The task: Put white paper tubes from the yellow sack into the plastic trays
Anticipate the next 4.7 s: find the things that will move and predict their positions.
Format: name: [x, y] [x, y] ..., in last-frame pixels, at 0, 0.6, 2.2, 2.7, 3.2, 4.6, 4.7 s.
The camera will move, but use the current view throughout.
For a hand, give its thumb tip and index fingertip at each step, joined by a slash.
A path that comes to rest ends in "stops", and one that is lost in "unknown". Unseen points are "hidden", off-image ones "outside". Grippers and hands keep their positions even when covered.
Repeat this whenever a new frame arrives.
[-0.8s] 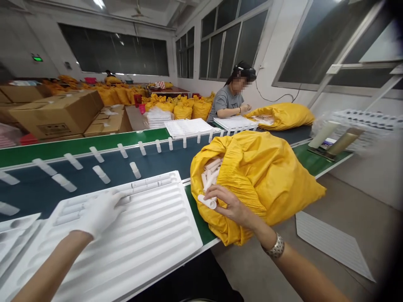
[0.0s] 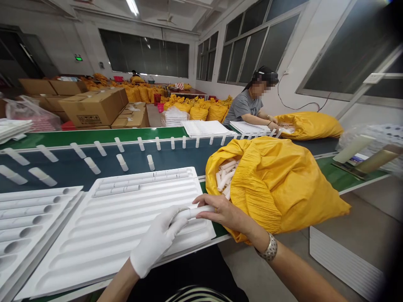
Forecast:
white paper tube: [201, 211] [202, 227] hidden [143, 159] stops
white paper tube: hidden hidden [233, 191] [226, 192] [220, 198] [199, 231] [202, 227]
left hand: [188, 216]/[195, 213] [193, 230]/[202, 228] unknown
right hand: [197, 220]/[194, 208] [201, 237]/[198, 228] [230, 196]/[226, 198] [225, 193]/[220, 195] [216, 205]/[209, 199] [197, 244]/[194, 236] [204, 239]/[196, 222]

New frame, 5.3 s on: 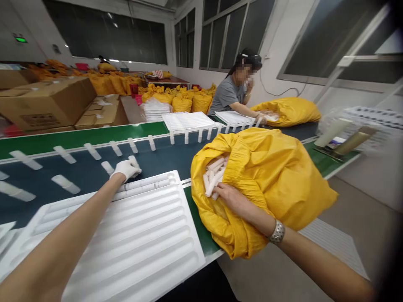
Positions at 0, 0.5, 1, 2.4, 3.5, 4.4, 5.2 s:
white paper tube: [101, 228] [78, 187] stops
white paper tube: [216, 194] [213, 201] [192, 225] [174, 299] [166, 298] [128, 165] [108, 176]
white paper tube: hidden hidden hidden hidden hidden [218, 192] [186, 218]
right hand: [218, 194]/[210, 195] [212, 203]/[209, 201] [198, 224]/[190, 213] [177, 301]/[179, 278] [170, 291]/[179, 275] [220, 193]/[213, 194] [197, 212]/[193, 205]

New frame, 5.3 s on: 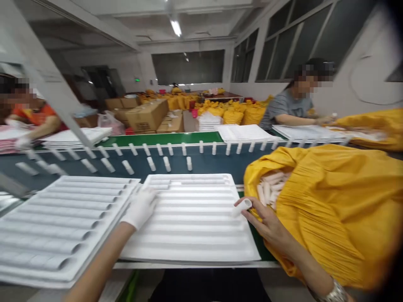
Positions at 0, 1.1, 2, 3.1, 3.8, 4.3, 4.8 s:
white paper tube: [242, 207] [238, 236] [241, 258] [181, 162] stops
white paper tube: hidden hidden hidden [262, 198] [248, 215] [235, 219] [236, 242]
right hand: [242, 210]/[238, 204] [245, 238]/[243, 229] [237, 263]/[231, 257] [260, 199]/[255, 201] [250, 221]/[243, 211] [242, 225]/[242, 211] [246, 234]/[264, 248]

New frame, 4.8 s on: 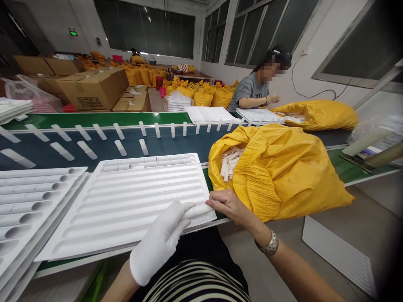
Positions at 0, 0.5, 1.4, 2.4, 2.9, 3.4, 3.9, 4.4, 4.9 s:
white paper tube: [198, 210] [200, 221] [204, 218] [169, 143] [166, 149] [159, 148] [155, 148] [141, 147] [141, 147]
white paper tube: hidden hidden hidden hidden [227, 178] [227, 174] [230, 168] stops
left hand: [188, 220]/[195, 206] [194, 226]/[204, 222] [205, 220]/[212, 212] [179, 147]/[174, 148] [173, 144]/[172, 144] [166, 147]/[163, 146] [159, 144]/[156, 141] [186, 160]/[188, 159] [195, 158]/[194, 162]
right hand: [205, 201]/[220, 209] [203, 234]/[205, 220] [212, 216]/[205, 207] [227, 176]/[218, 175] [225, 174]/[219, 174] [227, 174]/[224, 178] [229, 170]/[227, 167] [227, 169]/[225, 164] [223, 173]/[224, 167]

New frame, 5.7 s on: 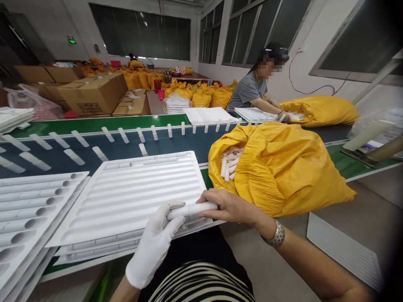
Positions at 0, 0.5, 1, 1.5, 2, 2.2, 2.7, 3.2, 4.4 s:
white paper tube: [200, 209] [202, 219] [213, 211] [201, 226] [196, 225] [189, 203] [167, 143] [145, 146] [145, 146]
white paper tube: hidden hidden hidden hidden hidden hidden hidden [226, 175] [207, 188]
left hand: [184, 214]/[184, 205] [184, 233]/[186, 219] [177, 228]/[177, 238] [183, 233]/[186, 233] [187, 235]/[194, 226] [177, 211]/[183, 203] [176, 137]/[174, 138] [169, 145]/[166, 142] [196, 199]/[203, 191]
right hand: [201, 216]/[199, 209] [200, 227]/[204, 222] [212, 225]/[207, 215] [201, 236]/[198, 225] [186, 237]/[195, 232] [205, 198]/[201, 192] [229, 177]/[222, 180] [225, 172]/[223, 175] [215, 186]/[215, 183]

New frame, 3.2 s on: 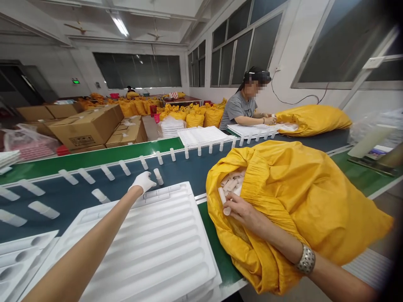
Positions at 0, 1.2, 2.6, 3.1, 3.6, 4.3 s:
white paper tube: [228, 209] outside [159, 178] [143, 187] stops
white paper tube: hidden hidden [230, 209] [227, 206] [211, 219] [199, 250]
left hand: [158, 179]/[155, 175] [189, 280]/[199, 257] [168, 178]/[166, 177] [156, 201]/[152, 199] [148, 204]/[147, 207] [169, 300]/[189, 270]
right hand: [226, 209]/[224, 214] [214, 253]/[214, 241] [231, 210]/[226, 215] [229, 211]/[225, 208] [216, 226]/[212, 211] [206, 253]/[197, 243]

